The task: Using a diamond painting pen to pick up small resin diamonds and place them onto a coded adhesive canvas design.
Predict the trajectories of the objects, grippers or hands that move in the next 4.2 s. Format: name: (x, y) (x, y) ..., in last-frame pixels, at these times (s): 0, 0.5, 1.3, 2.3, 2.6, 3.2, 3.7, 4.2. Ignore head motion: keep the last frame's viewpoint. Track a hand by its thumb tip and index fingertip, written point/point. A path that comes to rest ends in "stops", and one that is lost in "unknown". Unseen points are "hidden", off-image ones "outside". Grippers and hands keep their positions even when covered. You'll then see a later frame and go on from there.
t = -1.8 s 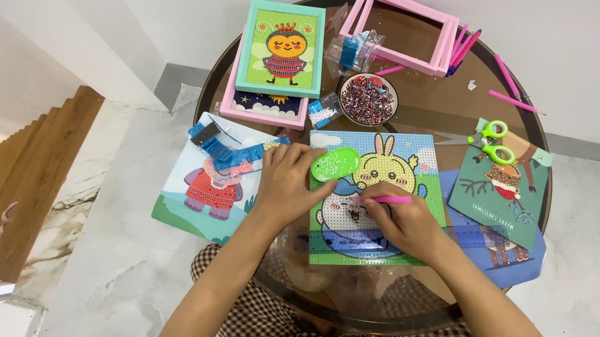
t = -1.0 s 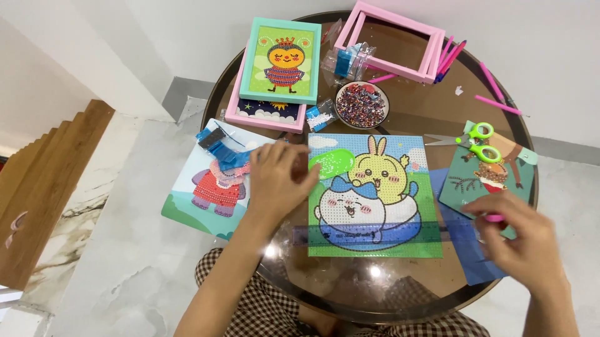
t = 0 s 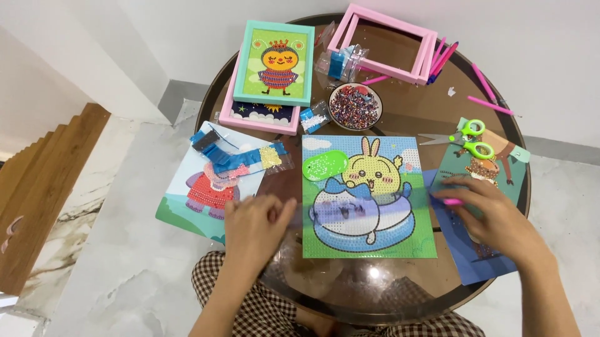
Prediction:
pink diamond painting pen: (453, 201) (515, 223) (375, 164) (366, 172) (374, 162) (378, 160) (392, 160) (398, 192)
transparent blue ruler: (372, 205) (382, 228) stops
left hand: (294, 203)/(282, 225) (291, 201)/(283, 209) (331, 180)/(316, 154) stops
right hand: (455, 210)/(436, 195) (493, 216)/(471, 206) (351, 164)/(348, 158) (344, 169)/(337, 167) (354, 163)/(349, 160) (359, 161)/(353, 159) (366, 161)/(360, 156) (371, 197)/(368, 193)

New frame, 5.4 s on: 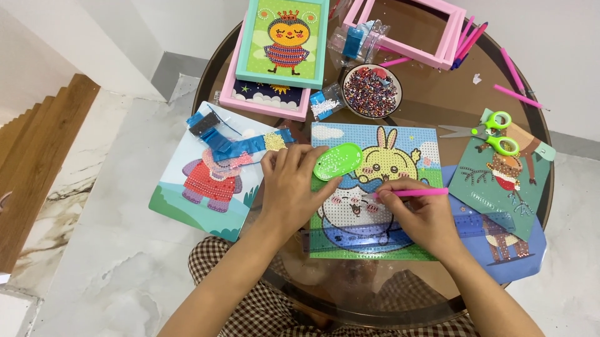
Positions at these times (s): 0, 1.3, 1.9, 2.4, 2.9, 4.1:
pink diamond painting pen: (410, 193) (404, 196) (410, 197) (403, 201) (403, 202) (441, 173)
right hand: (380, 195)/(375, 195) (380, 193)/(373, 195) (380, 195)/(377, 197) (375, 197)/(369, 197) (374, 198)/(369, 199) (422, 167)/(415, 164)

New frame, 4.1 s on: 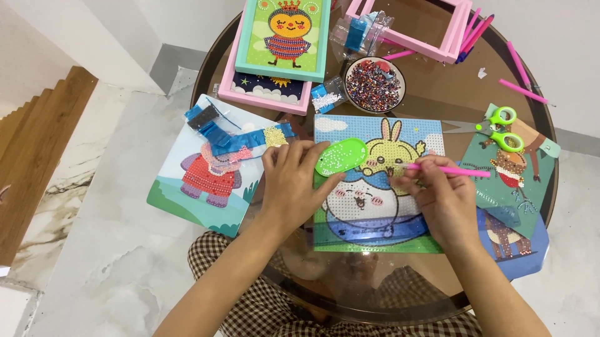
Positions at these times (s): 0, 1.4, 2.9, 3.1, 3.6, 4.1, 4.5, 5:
pink diamond painting pen: (444, 169) (486, 189) (407, 161) (406, 162) (405, 160) (400, 158) (435, 143) (414, 175)
transparent blue ruler: (396, 228) (390, 193) (396, 235) stops
left hand: (342, 175)/(328, 145) (310, 180)/(283, 141) (320, 128)/(309, 101) (319, 130)/(307, 102) (319, 130)/(306, 101) (316, 129)/(305, 102) (330, 162)/(329, 124) (334, 178)/(333, 146)
right hand: (425, 162)/(418, 160) (458, 195)/(466, 184) (386, 167)/(378, 173) (385, 168)/(378, 173) (385, 167)/(376, 174) (381, 166)/(372, 174) (413, 148)/(394, 156) (384, 178)/(381, 167)

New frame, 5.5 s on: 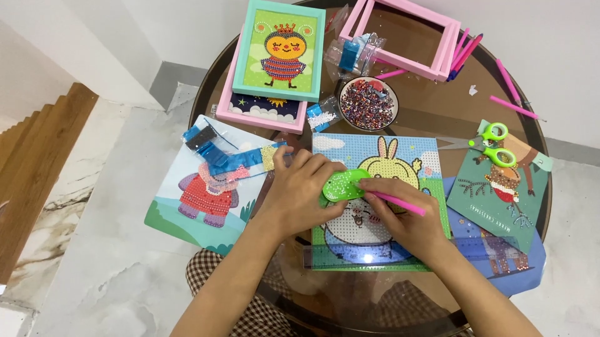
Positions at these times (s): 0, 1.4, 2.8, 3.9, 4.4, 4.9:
pink diamond painting pen: (394, 201) (404, 192) (421, 217) (407, 221) (495, 218) (491, 260)
left hand: (343, 200)/(342, 170) (345, 199)/(342, 171) (344, 191)/(335, 164) (345, 193)/(336, 165) (340, 194)/(331, 160) (318, 171)/(313, 165)
right hand: (366, 194)/(360, 188) (378, 183)/(373, 178) (389, 217)/(382, 213) (382, 224)/(375, 220) (458, 206)/(436, 210) (491, 274)/(476, 254)

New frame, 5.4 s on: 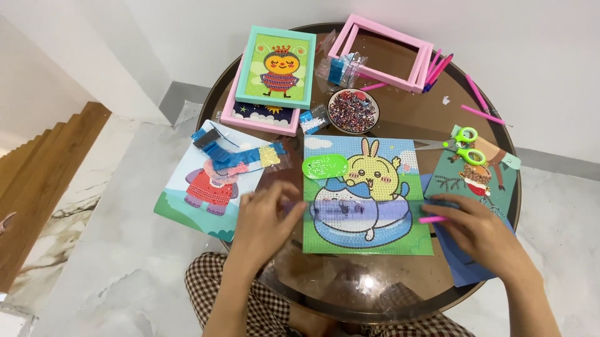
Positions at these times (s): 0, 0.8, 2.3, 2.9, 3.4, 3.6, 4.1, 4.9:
pink diamond painting pen: (434, 219) (472, 223) (379, 171) (377, 170) (386, 169) (390, 170) (372, 194) (367, 198)
transparent blue ruler: (373, 210) (376, 235) stops
left hand: (306, 206)/(299, 201) (322, 197)/(289, 159) (332, 181)/(327, 153) (331, 180)/(325, 152) (332, 178)/(326, 152) (329, 178)/(323, 152) stops
right hand: (446, 221)/(425, 210) (465, 237)/(453, 216) (353, 173)/(360, 172) (353, 169)/(359, 169) (358, 171)/(368, 169) (361, 173)/(372, 172) (349, 204)/(356, 202) (345, 208)/(351, 206)

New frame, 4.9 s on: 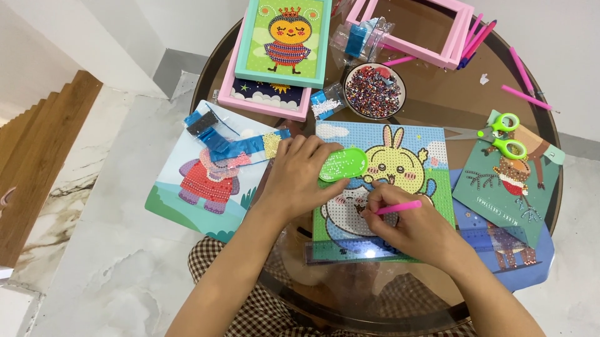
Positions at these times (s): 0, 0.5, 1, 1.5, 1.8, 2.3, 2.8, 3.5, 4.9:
pink diamond painting pen: (394, 209) (394, 208) (392, 211) (393, 211) (400, 201) (396, 206) (395, 210) (599, 224) (518, 269)
green oval diamond tray: (343, 165) (342, 164) (342, 165) (343, 165) (343, 165) (343, 165) (345, 166) (341, 168) (334, 180)
transparent blue ruler: (398, 245) (398, 245) (398, 245) (398, 245) (398, 245) (398, 245) (398, 245) (398, 245) (391, 235)
left hand: (346, 182)/(340, 150) (346, 181)/(340, 149) (346, 181)/(339, 150) (346, 181)/(339, 151) (347, 180)/(339, 150) (347, 181)/(340, 150) (348, 183)/(341, 150) (345, 185)/(338, 149) (305, 227)/(300, 220)
right hand: (366, 218)/(375, 217) (366, 219)/(374, 219) (365, 219)/(372, 217) (367, 221)/(374, 219) (373, 214)/(380, 212) (369, 217)/(379, 215) (369, 221)/(376, 217) (558, 191)/(530, 179) (485, 258)/(488, 265)

